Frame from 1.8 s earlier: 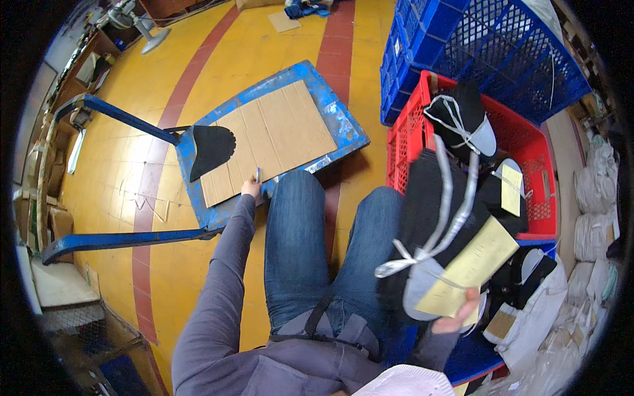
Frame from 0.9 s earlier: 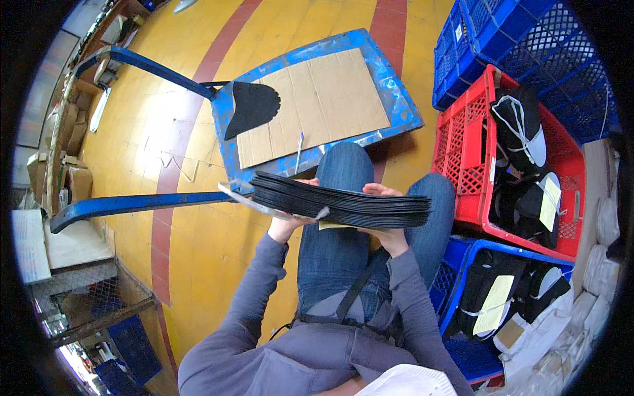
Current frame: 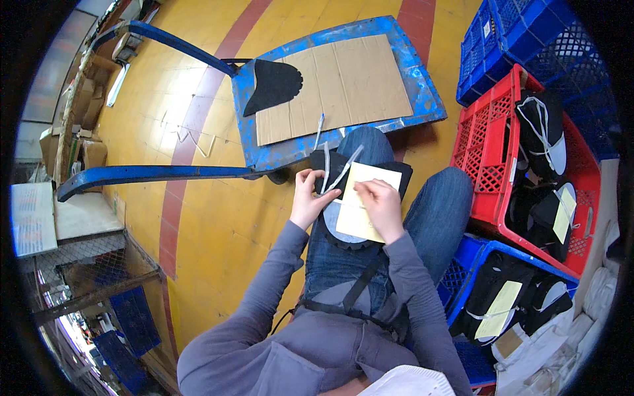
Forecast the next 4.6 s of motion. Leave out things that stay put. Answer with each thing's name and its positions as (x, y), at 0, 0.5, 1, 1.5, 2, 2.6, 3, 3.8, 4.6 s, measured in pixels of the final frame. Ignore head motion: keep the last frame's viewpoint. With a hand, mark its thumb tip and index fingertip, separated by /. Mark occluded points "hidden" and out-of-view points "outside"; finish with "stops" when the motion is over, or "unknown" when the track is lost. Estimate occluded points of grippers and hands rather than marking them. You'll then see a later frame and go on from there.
left hand: (336, 194)/(322, 175) (324, 198)/(320, 185) (324, 199)/(326, 190) (318, 199)/(315, 193) (302, 186)/(313, 187) (307, 180)/(314, 190) (309, 183)/(314, 188) (300, 154)/(314, 165) (374, 206)/(379, 205)
right hand: (356, 188)/(360, 192) (317, 195)/(318, 192) (348, 211)/(350, 201) (314, 209)/(312, 186) (324, 191)/(321, 200) (322, 211)/(326, 220) (407, 205)/(396, 198) (439, 177)/(415, 177) (376, 210)/(372, 203)

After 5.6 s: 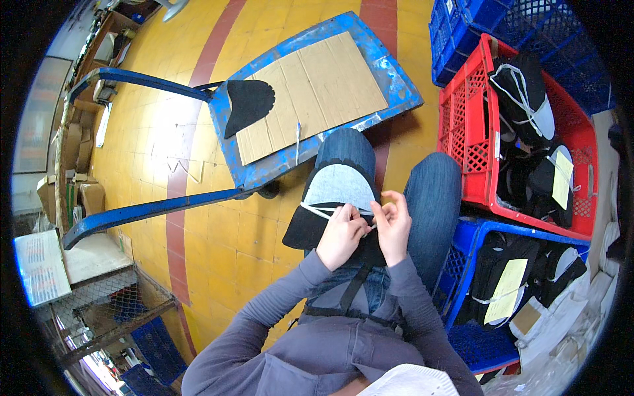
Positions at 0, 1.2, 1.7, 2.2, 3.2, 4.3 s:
tied bundle of black fabric pieces with yellow tag: (337, 208) (338, 211) (343, 211) (344, 212) (344, 203) (356, 214)
left hand: (365, 227)/(361, 228) (360, 224)/(360, 217) (350, 214)/(349, 212) (372, 225)/(374, 226) (373, 223)/(376, 217) (330, 209)/(329, 205)
right hand: (370, 207)/(377, 205) (383, 219)/(379, 237) (397, 215)/(396, 232) (374, 226)/(377, 232) (381, 224)/(384, 221) (381, 222)/(391, 211)

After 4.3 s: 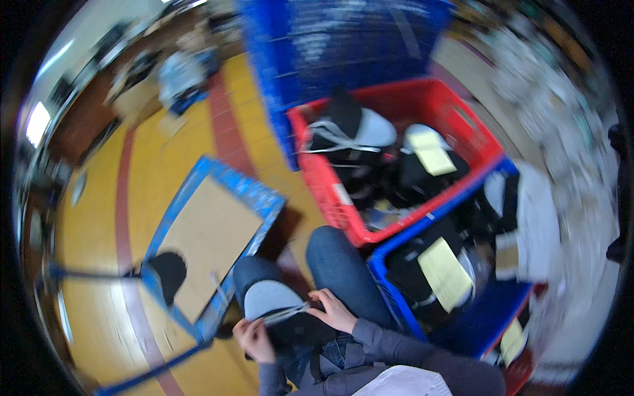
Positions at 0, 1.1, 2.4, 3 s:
tied bundle of black fabric pieces with yellow tag: (284, 315) (526, 175) hidden hidden
white and blue pen: (218, 287) (218, 287) (223, 274) hidden
left hand: (263, 322)/(260, 320) (231, 273)/(234, 264) (231, 279)/(224, 283) unknown
right hand: (307, 310)/(310, 297) (520, 209)/(531, 194) (368, 221)/(359, 194) (365, 227)/(362, 192)

